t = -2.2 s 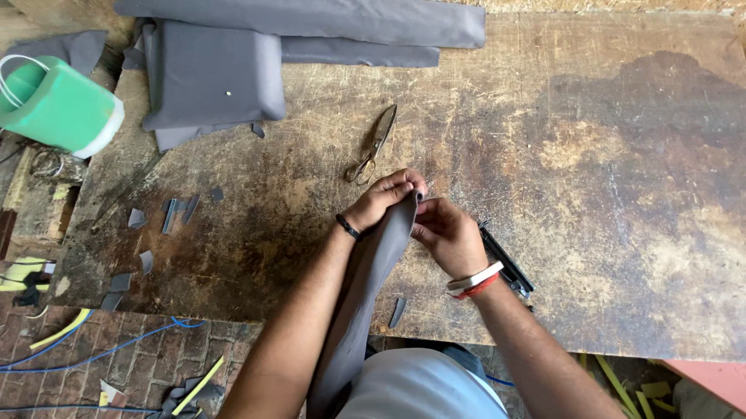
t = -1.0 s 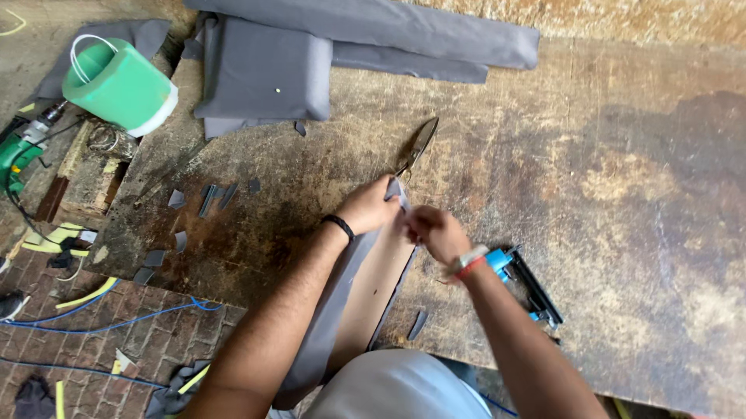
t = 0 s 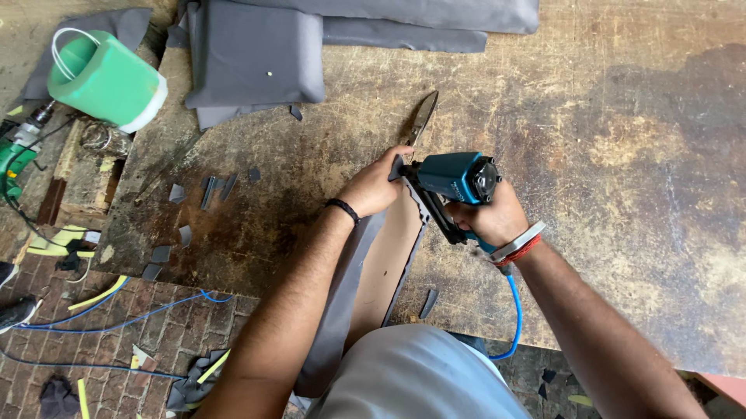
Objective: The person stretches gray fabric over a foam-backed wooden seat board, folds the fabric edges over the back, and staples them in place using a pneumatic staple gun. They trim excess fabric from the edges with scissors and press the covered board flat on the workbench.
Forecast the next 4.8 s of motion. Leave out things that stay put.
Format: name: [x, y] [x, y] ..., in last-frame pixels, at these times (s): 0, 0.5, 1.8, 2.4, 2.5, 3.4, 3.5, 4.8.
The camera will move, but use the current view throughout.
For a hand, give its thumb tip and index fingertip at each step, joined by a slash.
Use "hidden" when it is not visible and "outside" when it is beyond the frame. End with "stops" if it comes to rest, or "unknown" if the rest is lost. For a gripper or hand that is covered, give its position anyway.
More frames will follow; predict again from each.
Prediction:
gray upholstered seat board: [371, 268] [367, 266] [365, 268] [378, 239] [391, 219] [405, 187] [407, 186] [414, 191]
blue pneumatic staple gun: [452, 192] [436, 228] [413, 238] [468, 232] [490, 231] [477, 322] stops
left hand: [398, 187]/[408, 148] [367, 194]/[375, 164] [369, 261]/[359, 189] [364, 249]/[363, 194] [373, 229]/[376, 178] [360, 270]/[343, 222] [361, 270]/[345, 224] [376, 257]/[360, 216]
right hand: [448, 209]/[448, 196] [430, 246]/[434, 225] [418, 259]/[429, 244] [463, 249]/[470, 218] [476, 247]/[491, 220] [368, 246]/[353, 249] [365, 247]/[351, 248] [381, 262]/[376, 261]

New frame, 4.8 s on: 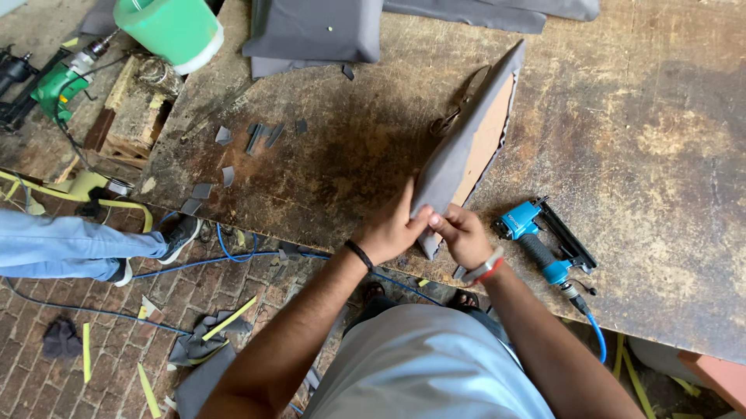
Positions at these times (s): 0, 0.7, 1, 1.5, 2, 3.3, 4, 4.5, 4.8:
gray upholstered seat board: [472, 149] [458, 145] [459, 143] [463, 143] [457, 143] [453, 150] [448, 153] [486, 182] [490, 217]
blue pneumatic staple gun: [542, 241] [515, 234] [491, 249] [482, 244] [481, 237] [524, 186] [488, 237] [607, 223] [622, 236]
left hand: [427, 209]/[414, 169] [420, 203]/[402, 165] [417, 207]/[400, 168] [420, 212]/[404, 169] [419, 213]/[404, 171] [446, 195]/[453, 133] [457, 167]/[458, 140] [521, 249]/[501, 180] [546, 267]/[533, 222]
right hand: [428, 217]/[421, 218] [495, 235]/[507, 235] [471, 256]/[477, 226] [464, 253]/[470, 231] [467, 251]/[477, 234] [503, 206]/[511, 191] [486, 255]/[500, 256] [586, 236]/[612, 208] [592, 233]/[562, 228]

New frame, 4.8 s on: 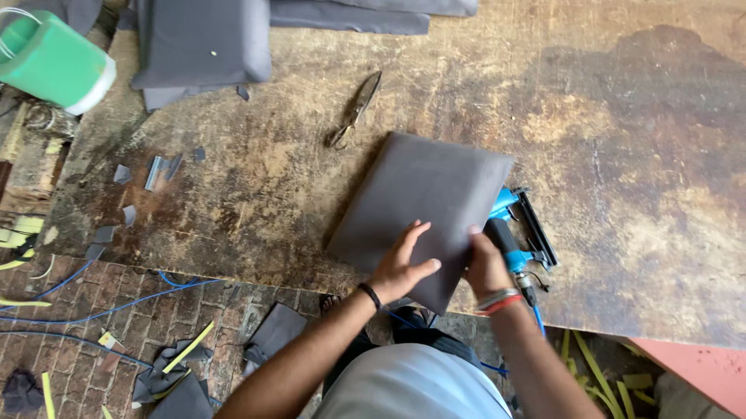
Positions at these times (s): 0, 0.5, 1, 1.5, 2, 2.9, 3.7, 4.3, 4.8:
gray upholstered seat board: [422, 212] [429, 218] [359, 221] [257, 318] outside outside hidden hidden hidden
seat board with loose gray fabric: [204, 41] [204, 41] [204, 41] [204, 41] [204, 41] [204, 41] [204, 41] [177, 55] [250, 197]
left hand: [434, 266]/[423, 223] [366, 233]/[338, 214] [267, 265]/[286, 279] outside/[202, 410] outside [243, 278]/[243, 268] [221, 63]/[243, 84] [198, 72]/[210, 82] [265, 237]/[273, 242]
right hand: [474, 228]/[455, 224] [453, 234]/[465, 241] [362, 204]/[369, 206] [271, 313]/[278, 294] [241, 385]/[244, 375] [300, 228]/[301, 228] [304, 210]/[308, 209] [324, 239]/[326, 239] [336, 224]/[333, 224]

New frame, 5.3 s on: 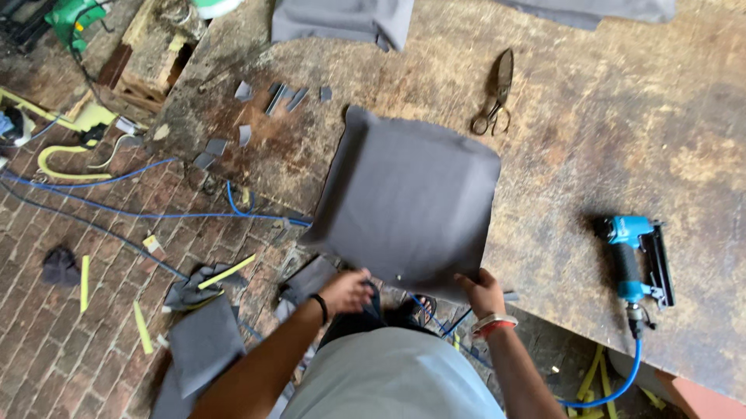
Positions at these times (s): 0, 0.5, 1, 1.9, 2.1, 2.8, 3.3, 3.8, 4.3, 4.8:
seat board with loose gray fabric: [408, 200] [405, 208] [407, 208] [410, 205] [407, 199] [447, 179] [443, 214] [427, 205] [419, 210] [421, 220]
blue pneumatic staple gun: [635, 260] [635, 260] [635, 260] [635, 260] [635, 260] [635, 260] [635, 260] [635, 260] [635, 260] [619, 227]
left hand: [371, 266]/[375, 277] [307, 225]/[305, 228] [320, 230]/[314, 216] [366, 281]/[377, 238] [376, 255]/[397, 228] [429, 172]/[445, 102] [494, 189]/[494, 112] [491, 124]/[492, 91] [481, 139]/[498, 83] [488, 138]/[504, 80]
right hand: [453, 270]/[455, 267] [458, 294]/[459, 289] [465, 292]/[485, 278] [442, 276]/[455, 277] [437, 263]/[437, 258] [540, 199]/[512, 151] [539, 93]/[527, 114] [524, 128]/[508, 131] [539, 214]/[566, 206] [585, 236]/[614, 237]

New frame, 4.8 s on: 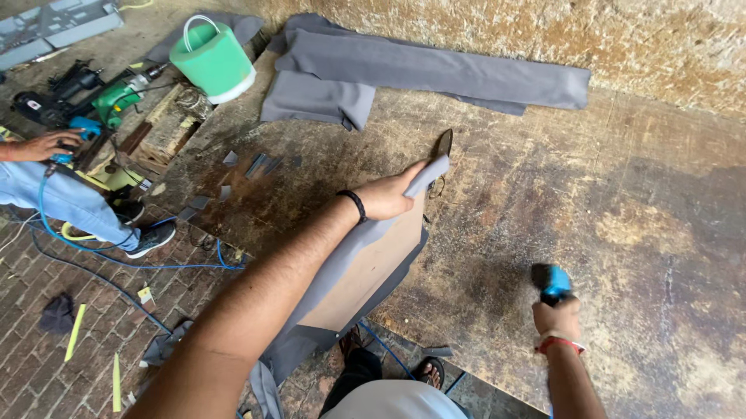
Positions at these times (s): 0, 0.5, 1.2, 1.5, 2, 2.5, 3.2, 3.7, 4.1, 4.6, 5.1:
seat board with loose gray fabric: [356, 274] [359, 274] [364, 210] [362, 214] [364, 203] [352, 191] [359, 197] [367, 192] [368, 202] [410, 207] [357, 218]
blue pneumatic staple gun: [554, 291] [469, 230] [484, 282] [464, 279] [464, 279] [464, 279] [464, 263] [390, 258] [477, 261] [478, 284] [478, 284]
left hand: [408, 203]/[423, 158] [414, 207]/[438, 158] [393, 140]/[387, 97] [364, 180]/[363, 150] [351, 229]/[334, 189] [339, 254]/[316, 216] [342, 253]/[315, 210] [349, 261]/[322, 217] [352, 267]/[322, 217] [388, 284]/[377, 240] [313, 210]/[321, 169]
right hand: [531, 301]/[562, 303] [456, 243]/[457, 232] [456, 286]/[478, 259] [352, 295]/[371, 224] [354, 272]/[351, 241] [341, 270]/[349, 220] [456, 269]/[463, 270] [397, 280]/[395, 253] [465, 274]/[475, 248] [418, 245]/[378, 237] [436, 212]/[439, 215]

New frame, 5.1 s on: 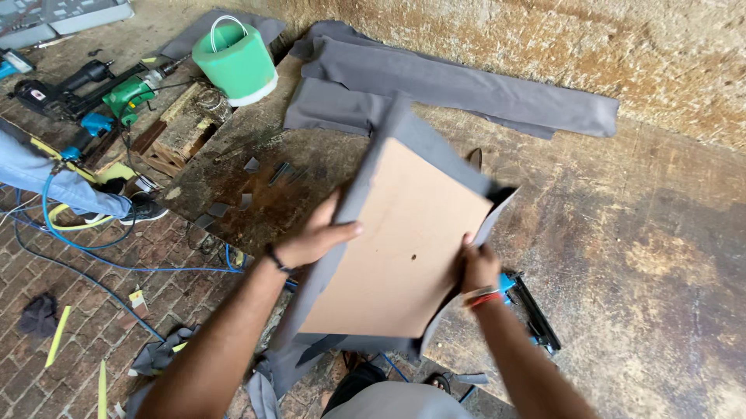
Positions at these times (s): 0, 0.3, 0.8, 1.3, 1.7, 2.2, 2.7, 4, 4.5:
seat board with loose gray fabric: [390, 239] [386, 264] [401, 276] [381, 269] [393, 265] [394, 267] [412, 237] [419, 214] [424, 226]
blue pneumatic staple gun: [525, 308] [525, 308] [525, 308] [525, 308] [513, 305] [503, 221] [509, 279] [492, 302] [489, 278]
left hand: [355, 231]/[361, 188] [411, 239]/[401, 191] [435, 193]/[445, 184] [421, 207]/[426, 173] [429, 211]/[433, 166] [423, 211]/[434, 161] [433, 173]/[442, 132] [374, 263]/[359, 236] [381, 267]/[358, 231]
right hand: [468, 234]/[468, 237] [462, 224]/[449, 232] [475, 190]/[457, 201] [437, 206]/[433, 225] [495, 318]/[518, 304] [474, 231]/[481, 233] [488, 292]/[507, 269] [390, 283]/[388, 285] [471, 290]/[487, 279]

